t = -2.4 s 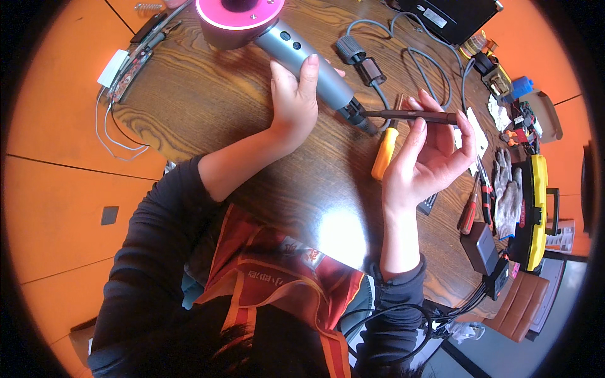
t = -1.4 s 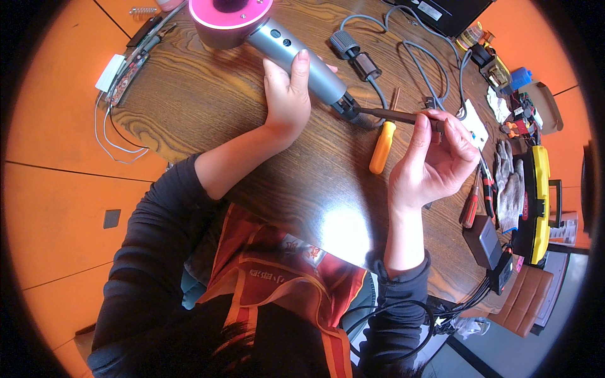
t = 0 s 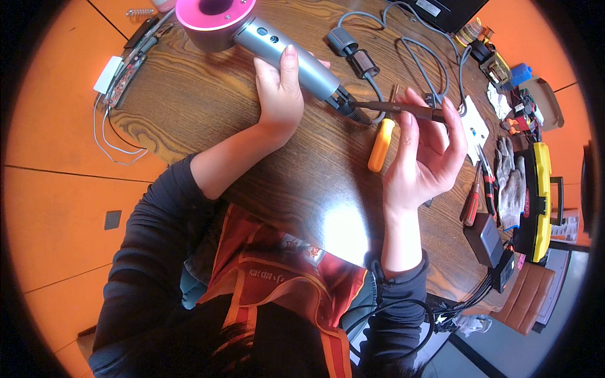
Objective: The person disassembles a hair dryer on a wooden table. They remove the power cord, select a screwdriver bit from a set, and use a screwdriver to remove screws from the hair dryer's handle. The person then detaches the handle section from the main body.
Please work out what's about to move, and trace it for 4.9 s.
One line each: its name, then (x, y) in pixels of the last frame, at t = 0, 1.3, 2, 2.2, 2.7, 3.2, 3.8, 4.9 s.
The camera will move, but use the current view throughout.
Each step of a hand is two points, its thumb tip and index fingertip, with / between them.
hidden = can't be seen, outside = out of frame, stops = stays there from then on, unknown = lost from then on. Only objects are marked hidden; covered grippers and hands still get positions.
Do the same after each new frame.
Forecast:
pink and grey hair dryer: (263, 40) (245, 46) (219, 37) (216, 37) (246, 40) (255, 37) (269, 32) (284, 25)
grey handle sleeve: (288, 60) (284, 65) (243, 43) (239, 43) (276, 58) (286, 54) (294, 49) (321, 66)
black precision screwdriver: (401, 109) (431, 124) (403, 128) (400, 129) hidden hidden hidden hidden
left hand: (291, 47)/(290, 48) (273, 66)/(309, 49) (214, 34)/(256, 30) (207, 36)/(254, 30) (246, 41)/(297, 48) (254, 35)/(307, 44) (275, 36)/(309, 27) (324, 65)/(338, 62)
right hand: (411, 117)/(448, 100) (454, 129)/(495, 126) (398, 125)/(414, 125) (394, 131)/(405, 135) (335, 130)/(363, 94) (336, 129)/(362, 103) (353, 130)/(370, 101) (353, 132)/(375, 118)

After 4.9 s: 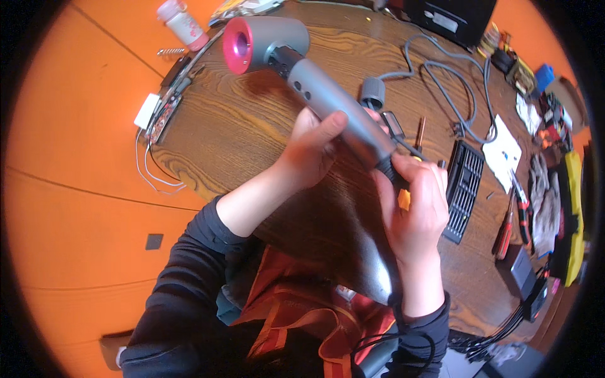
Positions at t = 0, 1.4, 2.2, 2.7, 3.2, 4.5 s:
pink and grey hair dryer: (299, 74) (269, 61) (201, 38) (114, 71) (137, 75) (281, 74)
grey handle sleeve: (340, 112) (347, 123) (403, 114) (390, 88) (439, 85) (465, 114)
grey power cord: (430, 68) (430, 68) (415, 70) (301, 120) (345, 146) (384, 116)
left hand: (339, 113)/(358, 103) (364, 142)/(363, 114) (168, 31)/(208, 18) (94, 62)/(115, 53) (119, 68)/(153, 64) (257, 62)/(295, 65)
right hand: (376, 176)/(395, 162) (378, 181)/(401, 170) (409, 139)/(434, 101) (411, 95)/(408, 64) (451, 91)/(448, 68) (454, 115)/(467, 91)

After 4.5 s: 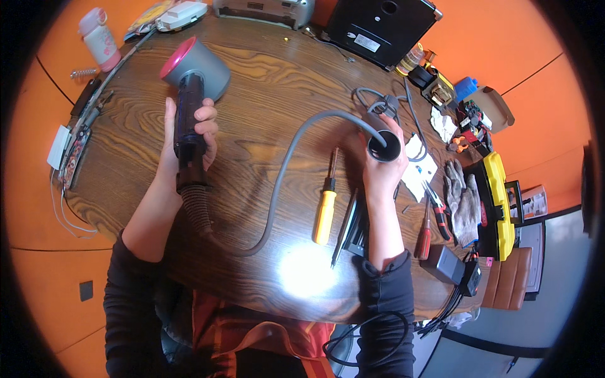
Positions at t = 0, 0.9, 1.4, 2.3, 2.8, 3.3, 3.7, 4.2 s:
pink and grey hair dryer: (191, 112) (188, 109) (188, 112) (192, 113) (198, 107) (205, 109) (204, 104) (208, 110)
grey handle sleeve: (380, 138) (368, 132) (381, 125) (380, 138) (373, 137) (299, 115) stops
grey power cord: (295, 142) (291, 130) (296, 128) (292, 139) (288, 145) (275, 137) (267, 117) (266, 116)
left hand: (166, 98)/(206, 101) (165, 98)/(203, 99) (167, 97)/(203, 99) (169, 96)/(205, 100) (176, 93)/(211, 100) (189, 92)/(219, 102) (197, 102)/(228, 99) (208, 113)/(233, 104)
right hand: (368, 140)/(384, 117) (362, 139)/(379, 115) (364, 141)/(383, 119) (368, 138)/(386, 114) (364, 141)/(377, 116) (347, 168)/(347, 135) (267, 203)/(275, 169) (261, 212)/(273, 173)

